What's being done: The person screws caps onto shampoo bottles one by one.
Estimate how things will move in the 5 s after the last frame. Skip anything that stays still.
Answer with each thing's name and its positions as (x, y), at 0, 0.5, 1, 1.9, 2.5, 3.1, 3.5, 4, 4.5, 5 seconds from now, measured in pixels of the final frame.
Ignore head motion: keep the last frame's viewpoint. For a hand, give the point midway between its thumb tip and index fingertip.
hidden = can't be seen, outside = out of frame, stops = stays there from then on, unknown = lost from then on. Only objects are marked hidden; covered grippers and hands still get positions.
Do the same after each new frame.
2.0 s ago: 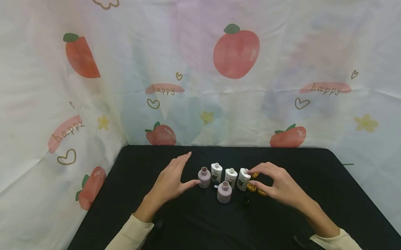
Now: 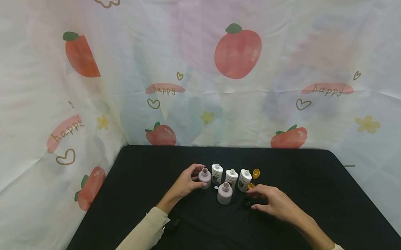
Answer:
pink shampoo bottle: (205, 179) (205, 179) (205, 179) (200, 178) (196, 177) (193, 173) (193, 171) (194, 170) (196, 170) (200, 171)
black bottle cap: (247, 203) (247, 203) (248, 203) (246, 201) (246, 198) (245, 195) (243, 192) (240, 184) (237, 175) (234, 169)
left hand: (213, 175) (213, 177) (213, 177) (208, 175) (204, 173) (199, 169) (199, 167) (200, 165) (202, 165) (206, 166)
right hand: (257, 201) (257, 201) (254, 202) (252, 201) (250, 199) (250, 196) (249, 192) (246, 185) (243, 176) (240, 170)

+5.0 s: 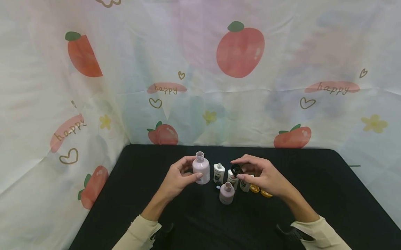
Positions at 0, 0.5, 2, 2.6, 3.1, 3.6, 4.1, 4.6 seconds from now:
pink shampoo bottle: (201, 171) (205, 172) (216, 179) stops
black bottle cap: (236, 169) (232, 165) (228, 161) (223, 163) (222, 165) stops
left hand: (207, 166) (211, 168) (223, 175) (225, 177) stops
right hand: (242, 170) (240, 165) (238, 160) (232, 161) stops

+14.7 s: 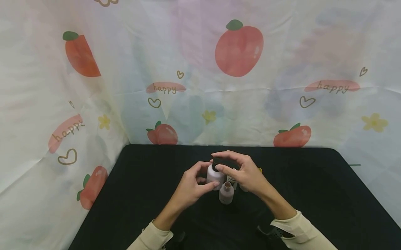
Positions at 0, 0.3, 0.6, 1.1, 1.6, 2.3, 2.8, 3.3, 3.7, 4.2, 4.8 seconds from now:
pink shampoo bottle: (216, 177) (214, 177) (213, 178) (209, 178) (205, 180) (195, 189) (187, 194) (180, 199) (176, 202) (172, 204) (170, 205)
black bottle cap: (217, 164) (217, 165) (215, 168) (210, 171) (206, 175) (194, 183) (186, 188) (179, 192) (175, 195) (171, 197) (167, 198)
left hand: (223, 173) (223, 174) (221, 175) (219, 175) (215, 179) (205, 187) (196, 191) (188, 196) (184, 198) (180, 199) (178, 200)
right hand: (223, 162) (222, 164) (221, 167) (217, 171) (213, 175) (200, 183) (192, 187) (185, 191) (182, 194) (178, 194) (184, 193)

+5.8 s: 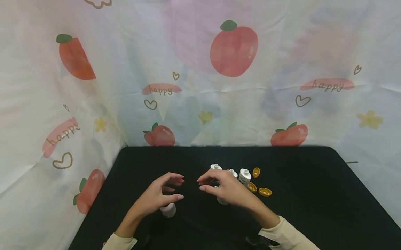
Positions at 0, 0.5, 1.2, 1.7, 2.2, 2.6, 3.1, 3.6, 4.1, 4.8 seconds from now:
pink shampoo bottle: (223, 199) (223, 199) (223, 199) (223, 199) (224, 194) (224, 194) (219, 196) (209, 196) (205, 196) (204, 196)
left hand: (190, 185) (198, 184) (215, 186) (224, 189) (230, 191) (232, 192) (227, 194) (218, 195) (214, 195) (213, 195)
right hand: (206, 185) (215, 182) (226, 176) (231, 175) (233, 177) (233, 177) (232, 180) (228, 184) (224, 190) (222, 192)

